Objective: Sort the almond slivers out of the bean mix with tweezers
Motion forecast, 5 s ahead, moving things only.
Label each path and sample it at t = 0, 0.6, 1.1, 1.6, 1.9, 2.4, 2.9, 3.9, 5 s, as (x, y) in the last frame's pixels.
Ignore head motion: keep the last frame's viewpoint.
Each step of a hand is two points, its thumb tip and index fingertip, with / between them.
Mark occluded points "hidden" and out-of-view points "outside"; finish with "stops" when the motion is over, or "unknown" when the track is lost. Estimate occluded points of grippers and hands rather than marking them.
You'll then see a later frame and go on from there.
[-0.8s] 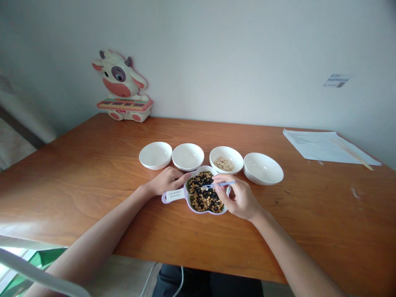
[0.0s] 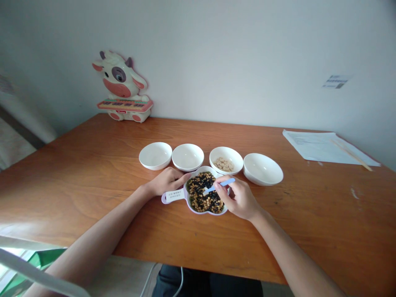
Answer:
right hand: (217, 187)/(216, 188) (222, 186)/(220, 188) (220, 183)/(218, 182) (219, 185)/(219, 185) (217, 186)/(218, 188) (217, 186)/(216, 187) (222, 191)/(217, 192) (222, 191)/(215, 191) (225, 187)/(217, 183)

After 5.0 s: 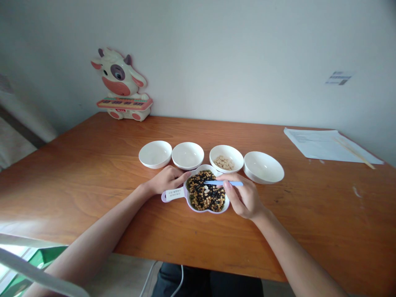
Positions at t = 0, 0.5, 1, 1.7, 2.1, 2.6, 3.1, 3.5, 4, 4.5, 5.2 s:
light blue tweezers: (223, 183) (226, 176) (227, 181) (225, 187) (222, 187) (231, 180) (252, 166) (230, 180) (223, 183) (226, 181) (252, 166)
almond sliver: hidden hidden hidden (206, 191) (206, 192) (211, 180) hidden hidden hidden hidden hidden
right hand: (225, 186)/(217, 181) (221, 178)/(219, 174) (223, 183)/(221, 184) (220, 189)/(219, 189) (217, 190)/(216, 191) (227, 179)/(225, 182) (246, 165)/(244, 161) (225, 180)/(223, 182) (218, 183)/(217, 184) (222, 179)/(218, 180) (247, 168)/(243, 160)

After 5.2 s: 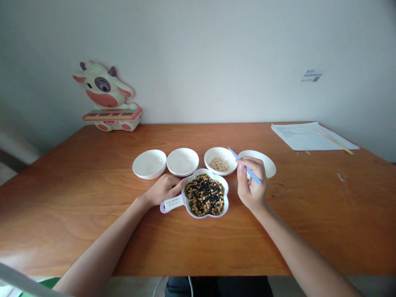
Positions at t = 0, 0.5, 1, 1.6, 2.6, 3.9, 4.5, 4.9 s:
light blue tweezers: (245, 167) (250, 171) (229, 168) (200, 146) hidden hidden (207, 146) (214, 149)
white bowl with almond slivers: (220, 161) (220, 161) (220, 159) (194, 141) (194, 140) (197, 139) (155, 154) (149, 162)
white bowl: (149, 164) (149, 164) (149, 164) (149, 164) (155, 164) (185, 163) stops
white bowl: (183, 162) (183, 162) (183, 162) (183, 162) (194, 160) (221, 158) stops
left hand: (188, 181)/(174, 194) (188, 181)/(173, 194) (187, 180)/(173, 192) (186, 179)/(173, 193) (185, 183)/(181, 191) (185, 146)/(191, 147) (156, 165)/(156, 169) (163, 176)/(165, 174)
right hand: (241, 169)/(236, 162) (240, 174)/(234, 169) (218, 172)/(224, 178) (195, 148)/(196, 149) (170, 158)/(172, 150) (202, 157)/(201, 149) (202, 156)/(202, 152) (203, 155)/(209, 154)

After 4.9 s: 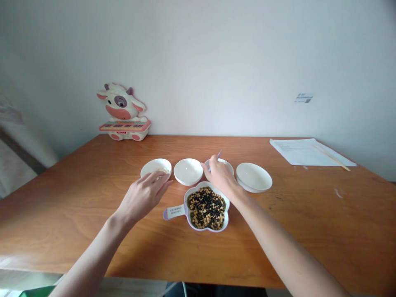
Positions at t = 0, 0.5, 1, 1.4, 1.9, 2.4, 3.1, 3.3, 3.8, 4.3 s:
light blue tweezers: (215, 160) (230, 177) (230, 179) (232, 181) (247, 179) (240, 183) (230, 187) (230, 186) (226, 188) (223, 192)
left hand: (168, 182)/(170, 181) (190, 191)/(175, 202) (189, 188)/(182, 184) (188, 188)/(180, 187) (187, 196)/(172, 209) (190, 197)/(177, 208) stops
right hand: (205, 165)/(210, 165) (220, 182)/(228, 187) (217, 188)/(227, 189) (218, 188)/(229, 190) (239, 181)/(236, 176) (233, 181)/(229, 176) (222, 185)/(219, 182) (222, 185)/(218, 182) (221, 189)/(219, 191) (219, 192)/(217, 188)

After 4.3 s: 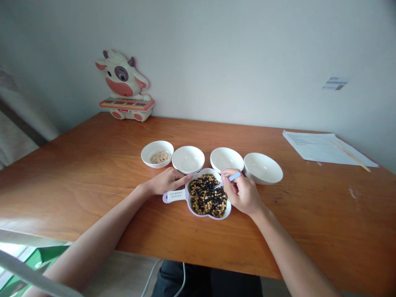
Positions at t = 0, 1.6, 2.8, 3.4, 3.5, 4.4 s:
light blue tweezers: (228, 180) (252, 170) (233, 176) (258, 169) (257, 168) (236, 179)
black bean: hidden hidden hidden (230, 163) (223, 171) hidden
right hand: (223, 179)/(221, 176) (245, 168)/(244, 166) (229, 175)/(225, 175) (252, 166)/(249, 164) (253, 166)/(250, 164) (233, 174)/(233, 186)

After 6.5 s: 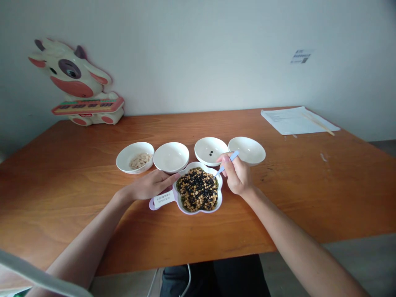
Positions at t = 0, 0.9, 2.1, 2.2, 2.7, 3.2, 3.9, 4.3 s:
light blue tweezers: (228, 163) (239, 152) (219, 170) stops
right hand: (226, 158)/(218, 162) (237, 149)/(230, 150) (215, 168)/(216, 177) (215, 168)/(214, 176) (215, 167)/(213, 175) stops

